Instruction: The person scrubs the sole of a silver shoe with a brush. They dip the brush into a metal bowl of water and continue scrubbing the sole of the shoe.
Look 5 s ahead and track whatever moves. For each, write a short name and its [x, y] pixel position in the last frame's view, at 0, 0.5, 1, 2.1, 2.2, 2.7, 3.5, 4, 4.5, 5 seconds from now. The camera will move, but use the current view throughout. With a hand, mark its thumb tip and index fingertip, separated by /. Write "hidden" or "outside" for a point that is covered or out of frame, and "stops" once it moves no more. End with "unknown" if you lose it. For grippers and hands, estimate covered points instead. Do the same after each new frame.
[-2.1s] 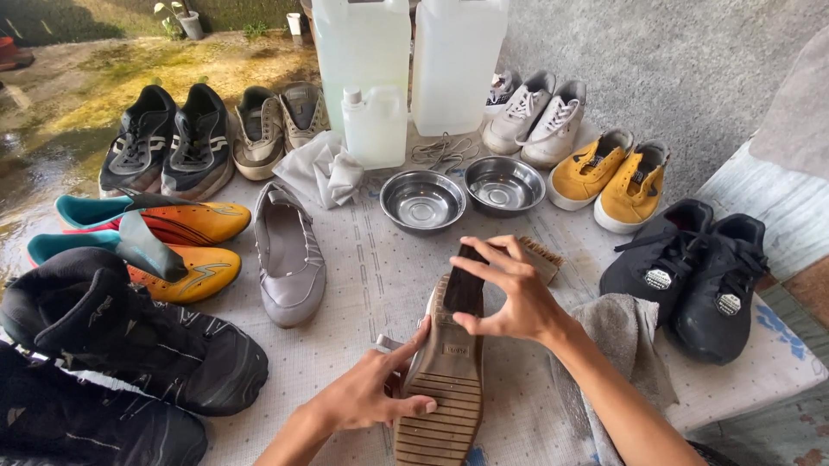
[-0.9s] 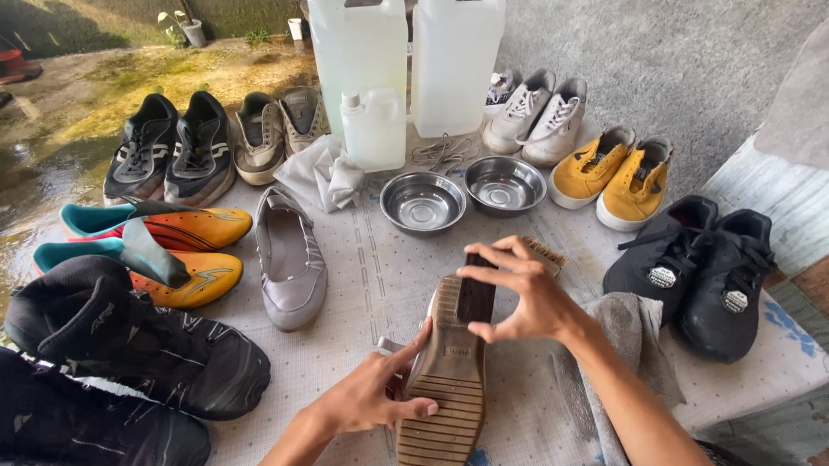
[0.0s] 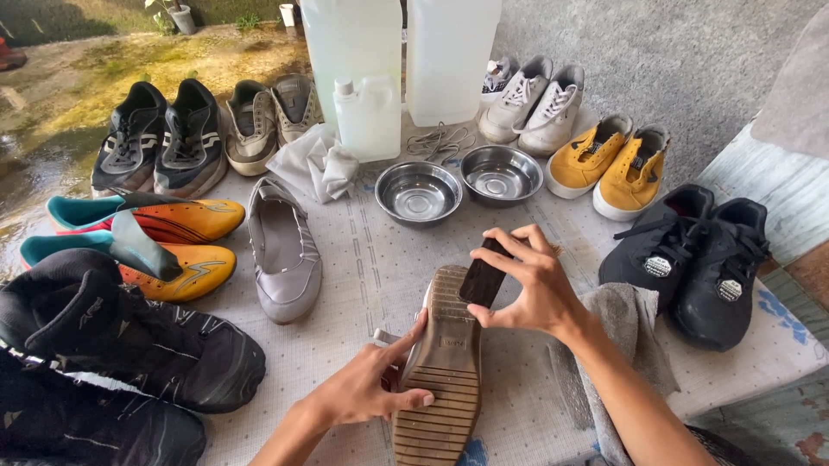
small black scrub brush: [484, 274] [492, 269] [484, 289] [483, 293] [485, 284] [457, 300] [465, 258] [452, 265] [436, 276] [458, 257]
right hand: [472, 309]/[474, 253] [475, 300]/[484, 247] [475, 327]/[474, 267] [469, 328]/[476, 269] [470, 317]/[479, 262] [444, 331]/[450, 272] [447, 286]/[460, 234] [438, 296]/[448, 242] [422, 313]/[435, 256] [440, 290]/[459, 237]

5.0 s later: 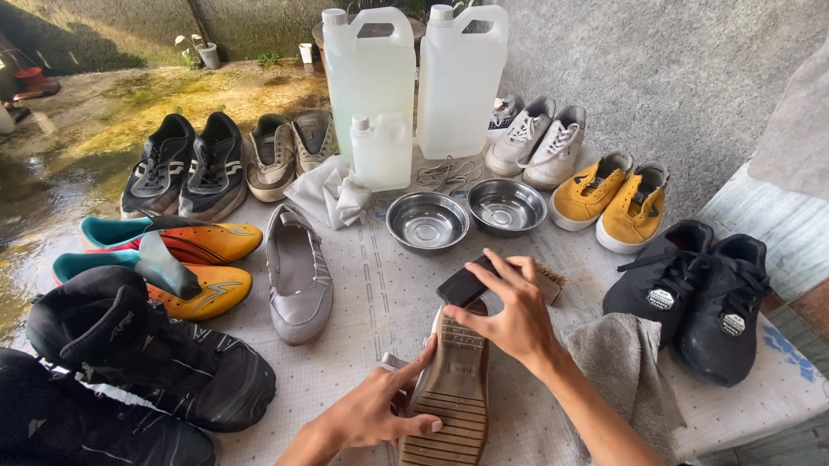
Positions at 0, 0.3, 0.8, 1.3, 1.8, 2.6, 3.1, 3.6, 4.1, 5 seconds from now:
small black scrub brush: [466, 283] [448, 301] [460, 293] [469, 286] [456, 306] [479, 288] [475, 301] [484, 319] [491, 312] [490, 309]
right hand: [448, 315]/[468, 264] [434, 335]/[448, 281] [443, 326]/[460, 273] [453, 313]/[471, 264] [447, 342]/[454, 281] [469, 320]/[470, 264] [471, 337]/[464, 283] [487, 359]/[471, 298] [489, 350]/[479, 289] [483, 345]/[478, 286]

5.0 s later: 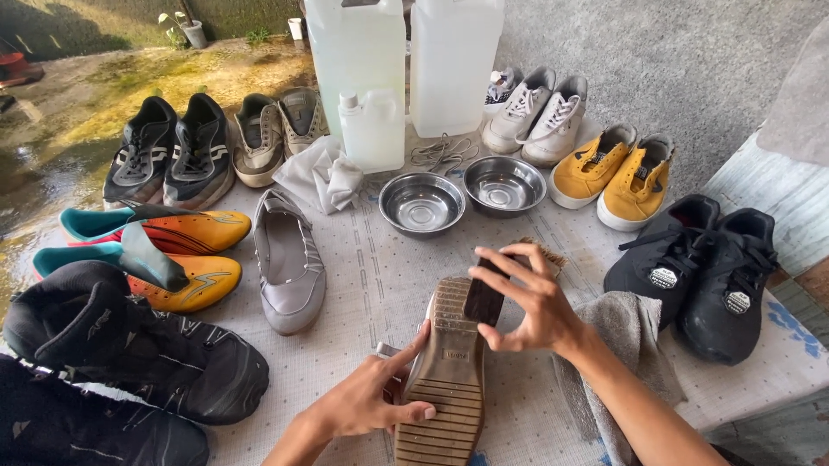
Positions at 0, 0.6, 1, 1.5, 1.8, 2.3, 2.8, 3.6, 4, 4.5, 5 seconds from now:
small black scrub brush: [486, 294] [491, 291] [486, 312] [482, 289] [470, 292] [453, 272] [442, 290] [454, 275] [466, 277] [471, 293] [463, 283]
right hand: [479, 331]/[473, 271] [485, 328]/[479, 271] [491, 360]/[469, 293] [473, 325]/[469, 269] [463, 328]/[459, 270] [447, 304]/[442, 252] [444, 326]/[429, 272] [445, 301]/[449, 253] [456, 307]/[460, 253] [472, 327]/[457, 272] [450, 315]/[460, 257]

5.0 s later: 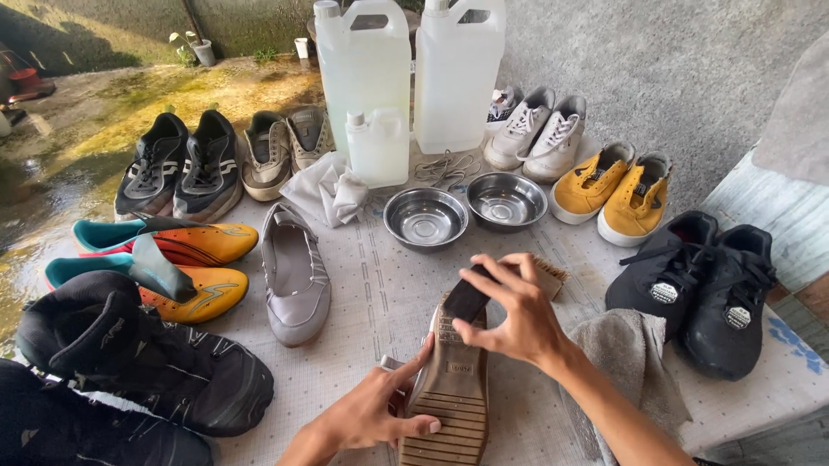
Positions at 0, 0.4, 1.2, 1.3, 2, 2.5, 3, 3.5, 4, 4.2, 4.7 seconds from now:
small black scrub brush: [468, 295] [471, 283] [464, 291] [472, 281] [455, 312] [477, 289] [469, 321] [484, 296] [485, 307] [482, 318] [489, 307]
right hand: [454, 327]/[464, 270] [455, 311]/[469, 259] [446, 322]/[463, 270] [451, 310]/[471, 259] [444, 347]/[452, 289] [462, 319]/[471, 268] [466, 362]/[459, 299] [471, 329]/[475, 276] [479, 344]/[475, 287] [483, 357]/[469, 300] [483, 344]/[477, 287]

